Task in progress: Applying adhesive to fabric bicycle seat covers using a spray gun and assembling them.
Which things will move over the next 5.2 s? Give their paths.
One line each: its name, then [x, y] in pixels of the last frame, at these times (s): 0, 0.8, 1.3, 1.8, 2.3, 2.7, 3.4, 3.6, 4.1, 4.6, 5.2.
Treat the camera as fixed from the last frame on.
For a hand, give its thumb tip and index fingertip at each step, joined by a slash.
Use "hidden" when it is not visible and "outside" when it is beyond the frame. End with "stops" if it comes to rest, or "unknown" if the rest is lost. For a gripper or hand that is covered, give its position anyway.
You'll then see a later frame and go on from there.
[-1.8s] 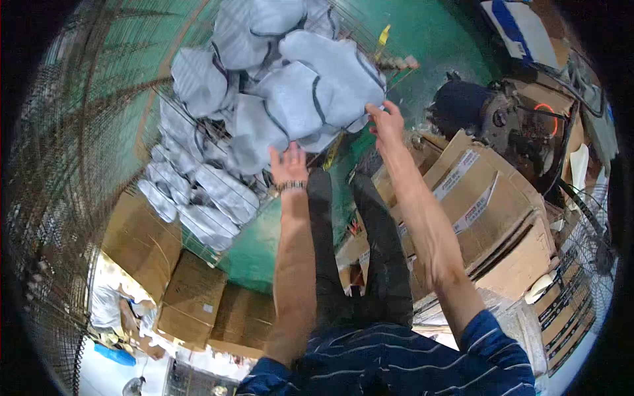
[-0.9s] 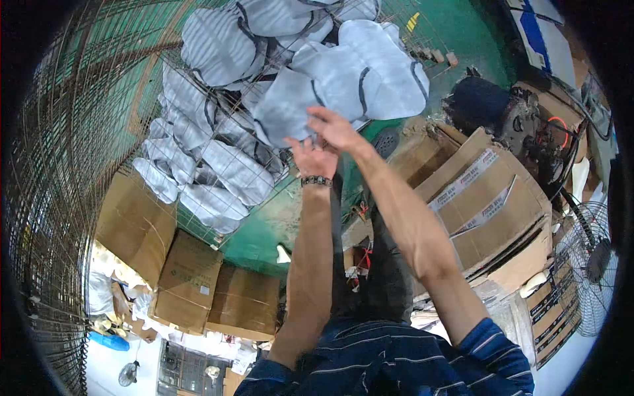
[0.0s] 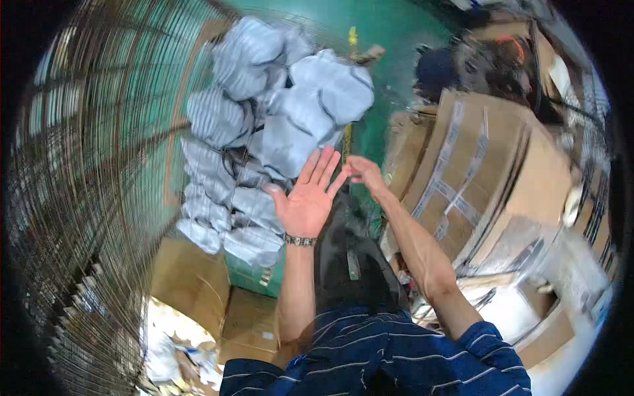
bunch of grey seat covers: hidden [402, 348] [402, 348] [400, 354] [380, 385] [329, 368] [206, 319] [188, 274] [203, 229] [201, 243] [205, 268]
left hand: [261, 185]/[318, 150] [429, 370]/[420, 362] [395, 346]/[385, 332] [395, 347]/[390, 339] [396, 372]/[393, 363] [366, 360]/[361, 350] [228, 322]/[226, 311] [211, 284]/[212, 274] [219, 239]/[226, 233] [224, 243]/[234, 236] [269, 292]/[275, 282]
right hand: [353, 158]/[347, 159] [389, 336]/[388, 330] [388, 355]/[381, 348] [392, 353]/[388, 353] [367, 381]/[361, 380] [317, 356]/[308, 350] [199, 265]/[198, 256] [201, 220]/[204, 214] [235, 192]/[238, 191] [217, 227]/[218, 223] [192, 187]/[194, 186]

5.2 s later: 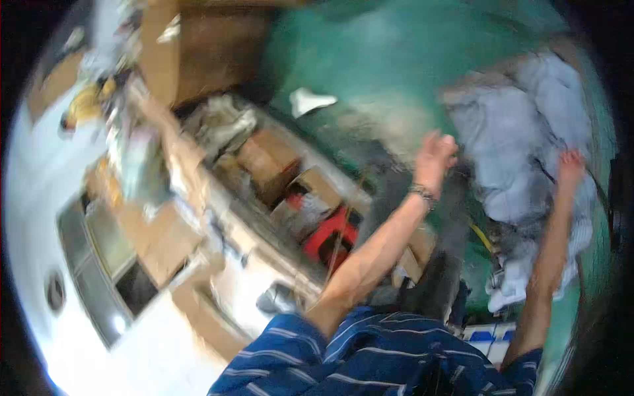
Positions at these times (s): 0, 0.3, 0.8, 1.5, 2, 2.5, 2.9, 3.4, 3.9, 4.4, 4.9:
bunch of grey seat covers: [217, 245] [217, 245] [217, 245] [211, 254] [174, 222] [512, 167] [490, 164] [491, 167] stops
left hand: [448, 139]/[438, 131] [263, 196]/[274, 186] [223, 259]/[240, 243] [213, 266]/[218, 263] [175, 257]/[181, 244] [447, 176]/[436, 131] [466, 169]/[448, 152] [465, 171]/[446, 157] [439, 191]/[435, 177] [495, 298]/[526, 252] outside/[486, 341]
right hand: [576, 153]/[573, 148] [493, 129]/[485, 127] [197, 217]/[204, 215] [191, 237]/[191, 234] [174, 215]/[181, 207] [533, 293]/[536, 288] [478, 229]/[473, 229] [485, 155]/[476, 150] [492, 165]/[484, 166] [535, 244]/[536, 233] unknown

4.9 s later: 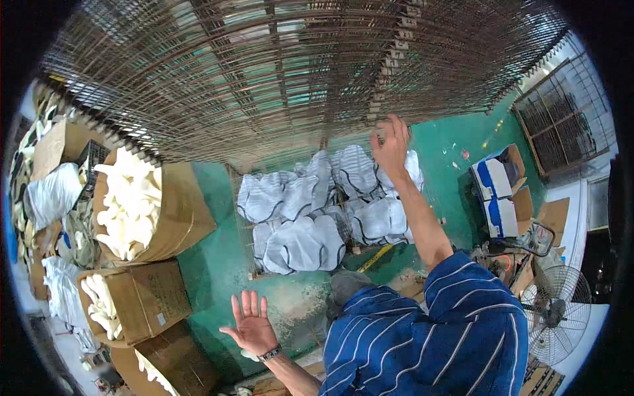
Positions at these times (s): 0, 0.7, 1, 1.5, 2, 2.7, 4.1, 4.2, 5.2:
left hand: [221, 330]/[235, 295] outside/[260, 388] outside outside outside [410, 385]/[399, 383] outside outside outside
right hand: [376, 133]/[382, 124] [384, 265]/[386, 258] [335, 282]/[340, 276] [272, 332]/[275, 329] outside outside outside outside outside

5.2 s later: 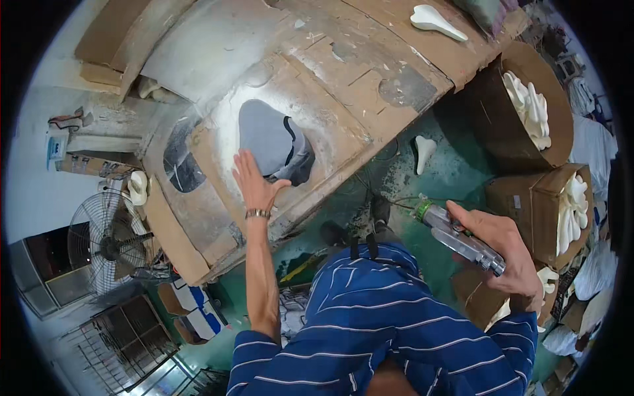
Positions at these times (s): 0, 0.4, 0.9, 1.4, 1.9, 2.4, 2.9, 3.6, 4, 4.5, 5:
metal spray gun: [458, 238] [402, 221] [254, 263] [196, 332] [236, 383] [374, 361] [471, 246] [393, 220] [362, 250] [444, 218] [446, 245]
left hand: [289, 186]/[248, 150] [297, 256]/[280, 248] [306, 282]/[312, 285] [290, 262]/[293, 262] [294, 267]/[298, 268] [302, 264]/[305, 265] [297, 262]/[298, 263] [311, 278]/[314, 278] [285, 249]/[281, 245] [260, 173]/[248, 161] [250, 156]/[244, 153]
right hand: [475, 272]/[452, 202] [416, 243]/[395, 175] [314, 279]/[244, 219] [243, 344]/[180, 298] [274, 387]/[228, 355] [397, 356]/[381, 314] [473, 270]/[465, 205] [436, 267]/[382, 167] [398, 268]/[357, 186] [466, 257]/[434, 166] [456, 257]/[433, 199]

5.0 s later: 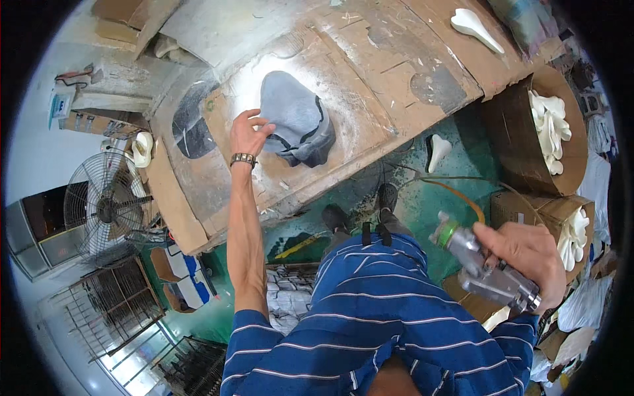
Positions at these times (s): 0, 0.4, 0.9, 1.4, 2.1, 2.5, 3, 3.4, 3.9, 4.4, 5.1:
metal spray gun: [485, 267] [493, 247] [501, 236] [512, 238] [448, 218] [297, 284] [257, 364] [354, 359] [439, 305] [483, 244] [438, 196]
grey seat cover: [290, 107] [285, 93] outside [358, 33] stops
left hand: [271, 127]/[265, 123] [259, 98]/[252, 92] outside [340, 96]/[329, 78] [310, 261]/[312, 262] [305, 259]/[306, 256] [288, 241]/[287, 236] [248, 182]/[244, 174] [278, 143]/[267, 130] [276, 149]/[263, 137] [234, 184]/[235, 175]
right hand: [484, 277]/[482, 219] [495, 271]/[497, 210] [500, 260]/[506, 211] [514, 264]/[515, 204] [440, 260]/[443, 164] [311, 312]/[276, 231] [279, 368]/[228, 337] [368, 364]/[343, 331] [444, 314]/[446, 263] [480, 261]/[481, 198] [437, 241]/[424, 141]

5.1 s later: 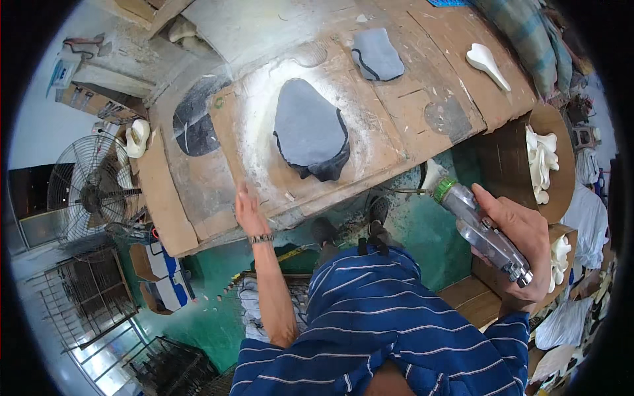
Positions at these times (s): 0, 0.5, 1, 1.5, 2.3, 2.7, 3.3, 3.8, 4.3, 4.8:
metal spray gun: [482, 230] [480, 259] [503, 274] [513, 258] [527, 266] [525, 251] [531, 248] [516, 227] [403, 296] [301, 385]
grey seat cover: [308, 123] [308, 123] [308, 123] [308, 123] [319, 112] outside [412, 50] stops
left hand: [240, 193]/[240, 183] [265, 231]/[267, 227] [261, 219]/[264, 213] [290, 158]/[280, 145] [300, 115]/[294, 106] outside [401, 168]/[398, 161] [304, 269]/[308, 270] [296, 258]/[299, 256] [288, 235]/[286, 230]
right hand: [478, 265]/[476, 185] [471, 294]/[478, 215] [492, 280]/[501, 234] [504, 288]/[508, 232] [520, 279]/[532, 236] [526, 281]/[529, 232] [527, 263]/[530, 222] [509, 245]/[511, 191] [407, 317]/[385, 249] [317, 389]/[279, 361]

